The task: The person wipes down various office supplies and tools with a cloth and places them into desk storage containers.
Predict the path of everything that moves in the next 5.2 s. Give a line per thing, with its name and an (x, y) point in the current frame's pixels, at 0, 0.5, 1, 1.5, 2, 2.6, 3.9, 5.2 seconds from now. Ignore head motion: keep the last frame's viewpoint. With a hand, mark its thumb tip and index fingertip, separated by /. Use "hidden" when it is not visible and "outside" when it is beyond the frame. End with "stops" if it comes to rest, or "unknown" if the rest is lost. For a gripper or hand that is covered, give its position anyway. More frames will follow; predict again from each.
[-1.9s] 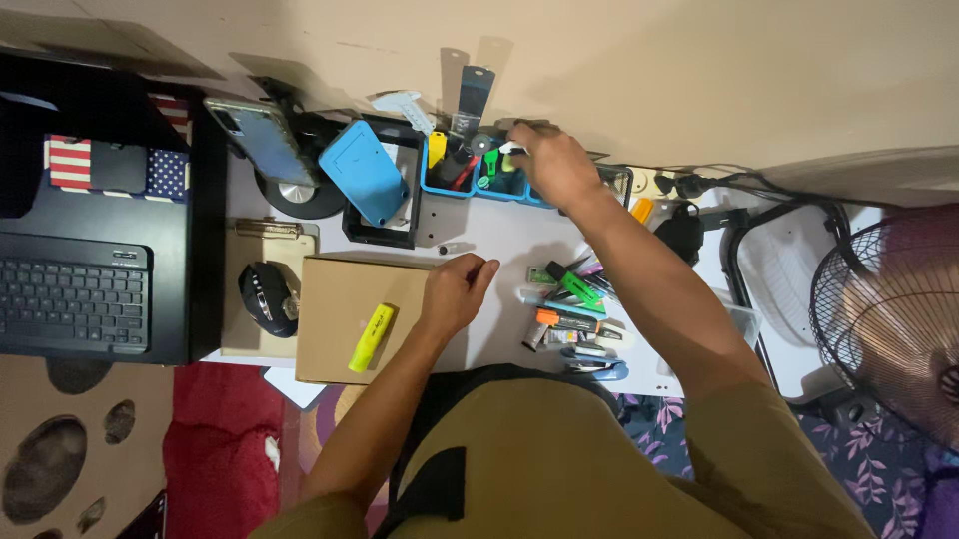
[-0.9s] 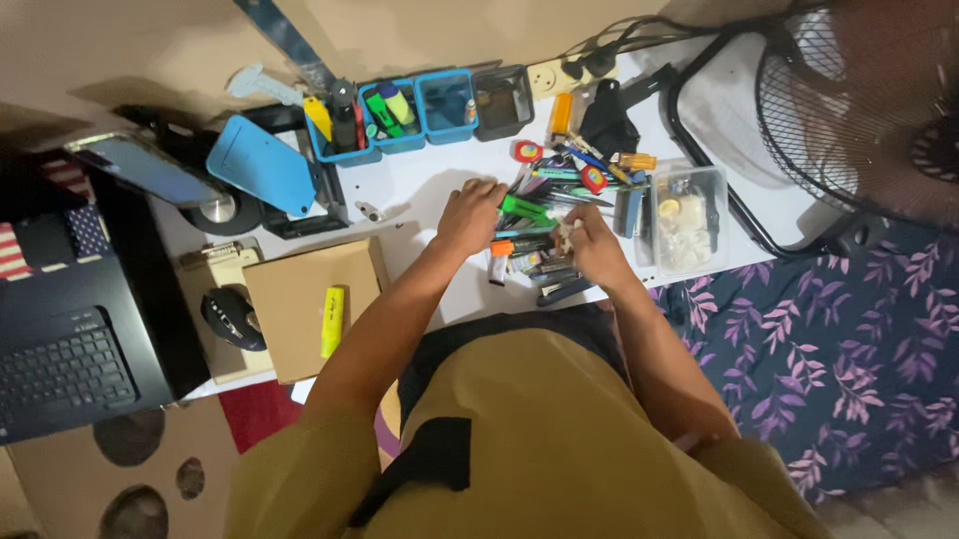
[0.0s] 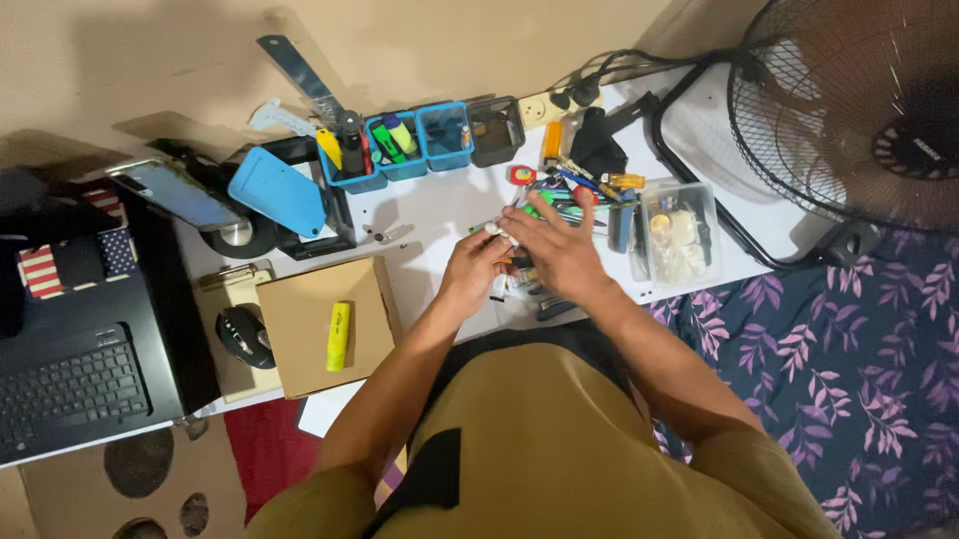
green highlighter: (524, 214) (510, 228) (518, 217) (515, 223) (517, 221) (516, 233) (504, 210) (492, 244)
small crumpled white cloth: (502, 231) (532, 198) (548, 219) (533, 210) (539, 193) (522, 201) (519, 218) (508, 216)
left hand: (507, 237)/(519, 227) (498, 236)/(509, 224) (502, 235)/(510, 226) (511, 245)/(509, 245) (510, 244)/(504, 242) (506, 248)/(503, 249) (495, 232)/(485, 228) (492, 227)/(494, 220)
right hand: (529, 246)/(507, 221) (547, 229)/(519, 198) (556, 218)/(545, 197) (524, 214)/(510, 207) (530, 194)/(536, 176) (535, 198)/(516, 194) (511, 222)/(497, 220) (504, 228)/(493, 240)

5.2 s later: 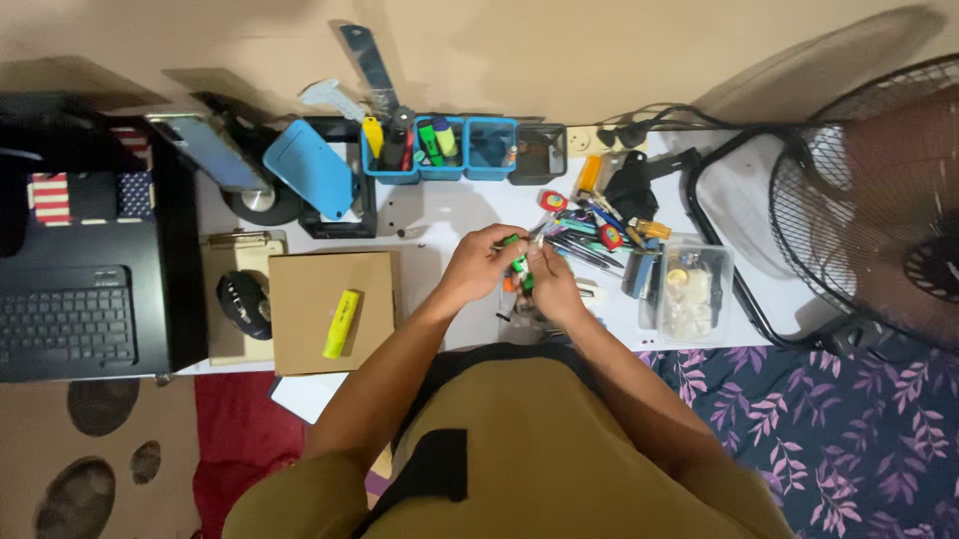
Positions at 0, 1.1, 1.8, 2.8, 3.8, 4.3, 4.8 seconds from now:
green highlighter: (518, 260) (480, 225) (456, 132) (468, 146) stops
red correction tape dispenser: (553, 201) (553, 201) (553, 201) (564, 201) (528, 258) (542, 266) (527, 265)
small crumpled white cloth: (538, 237) (519, 225) (547, 232) (615, 263) (550, 239) (565, 238) (564, 245)
left hand: (525, 245)/(527, 238) (473, 221)/(474, 205) (443, 139)/(452, 120) (534, 223)/(557, 192) (535, 274)/(534, 251) (535, 279)/(543, 269) (532, 278)/(524, 257)
right hand: (532, 248)/(518, 257) (518, 229)/(515, 240) (550, 223)/(533, 242) (617, 262)/(616, 247) (540, 248)/(535, 247) (565, 242)/(541, 248) (590, 221)/(573, 232)

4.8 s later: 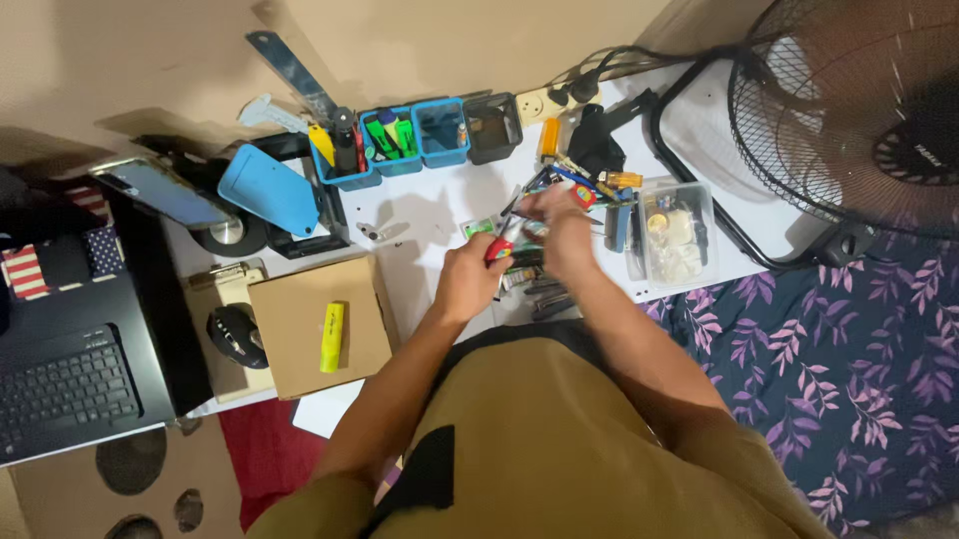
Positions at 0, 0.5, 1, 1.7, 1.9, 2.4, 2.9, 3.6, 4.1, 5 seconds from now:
red correction tape dispenser: (501, 247) (514, 221) (516, 230) (518, 241) (516, 234) (519, 229) (517, 229) (514, 220) (507, 219) (511, 240)
left hand: (509, 259)/(497, 240) (518, 242)/(510, 207) (516, 248)/(510, 210) (513, 243)/(522, 233) (509, 240)/(515, 226) (522, 247)/(513, 225) (515, 247)/(508, 212) (494, 228)/(493, 224) (506, 236)/(506, 212) (508, 260)/(514, 239)
right hand: (557, 191)/(543, 206) (529, 216)/(509, 217) (522, 222)/(505, 209) (542, 231)/(521, 211) (571, 201)/(539, 196) (533, 211)/(518, 218) (521, 233)/(509, 221) (564, 200)/(553, 217) (513, 234)/(509, 204) (521, 209)/(501, 213)

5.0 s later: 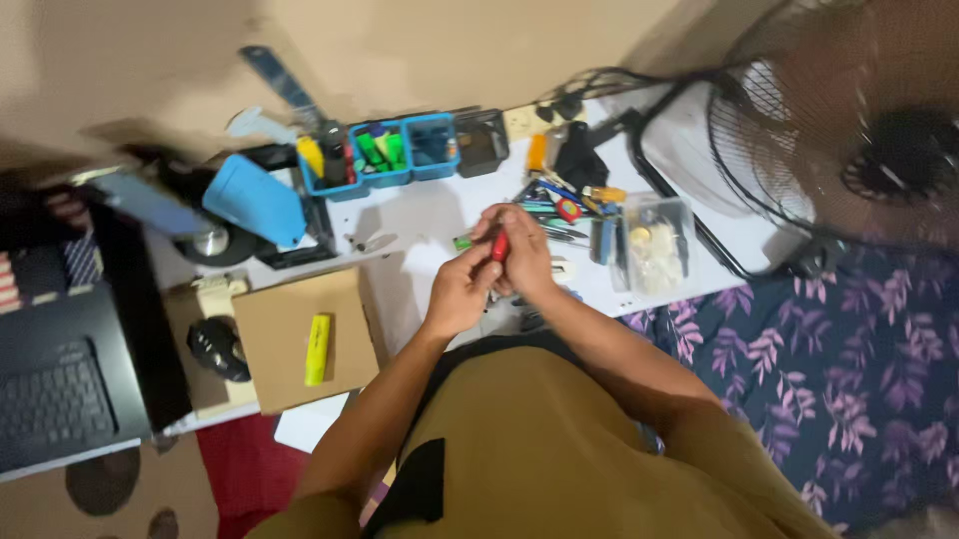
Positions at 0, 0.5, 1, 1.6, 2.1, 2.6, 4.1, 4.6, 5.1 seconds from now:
red correction tape dispenser: (501, 246) (513, 258) (527, 260) (488, 226) (454, 224) (460, 224) hidden (461, 105) hidden
small crumpled white cloth: hidden hidden (525, 247) (494, 250) (468, 252) (483, 223) (555, 220) (535, 216) (519, 225)
left hand: (497, 266)/(503, 245) (513, 271)/(518, 251) (521, 273)/(523, 264) (479, 242)/(470, 229) (451, 235)/(474, 245) (460, 241)/(483, 247) (478, 112)/(472, 118) (441, 100)/(434, 104) (394, 148)/(394, 154)
right hand: (510, 215)/(490, 219) (523, 229)/(501, 241) (540, 231)/(512, 234) (500, 229)/(477, 225) (466, 235)/(456, 234) (472, 232)/(464, 226) (541, 223)/(537, 217) (522, 220)/(517, 214) (507, 228)/(500, 223)

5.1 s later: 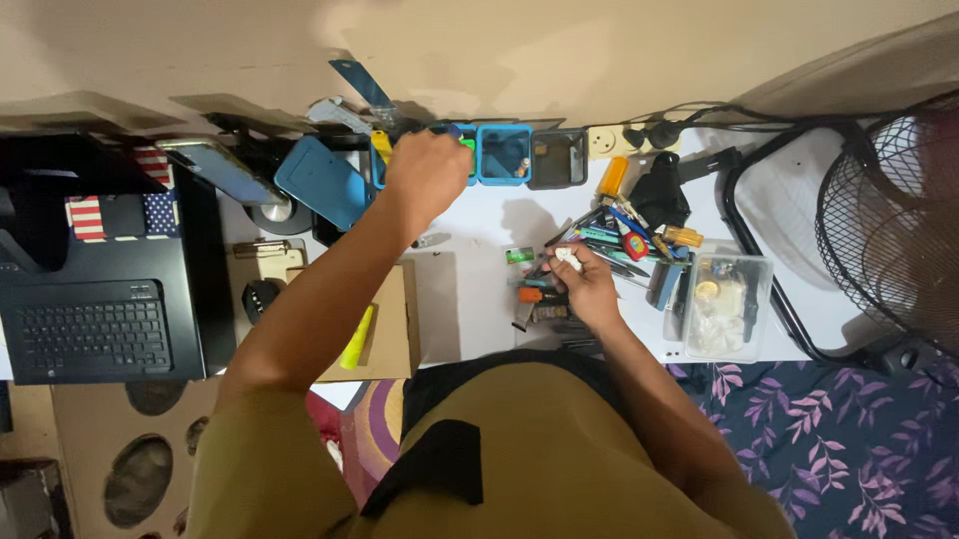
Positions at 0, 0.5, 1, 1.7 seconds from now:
small crumpled white cloth: (568, 259) (560, 261) (552, 260) (545, 264)
left hand: (457, 165)/(457, 170) (462, 164)/(461, 165) (464, 150)/(467, 145) (435, 179)/(442, 164)
right hand: (554, 260)/(549, 253) (546, 263)/(541, 257) (540, 263)/(536, 256) (532, 267)/(528, 261)

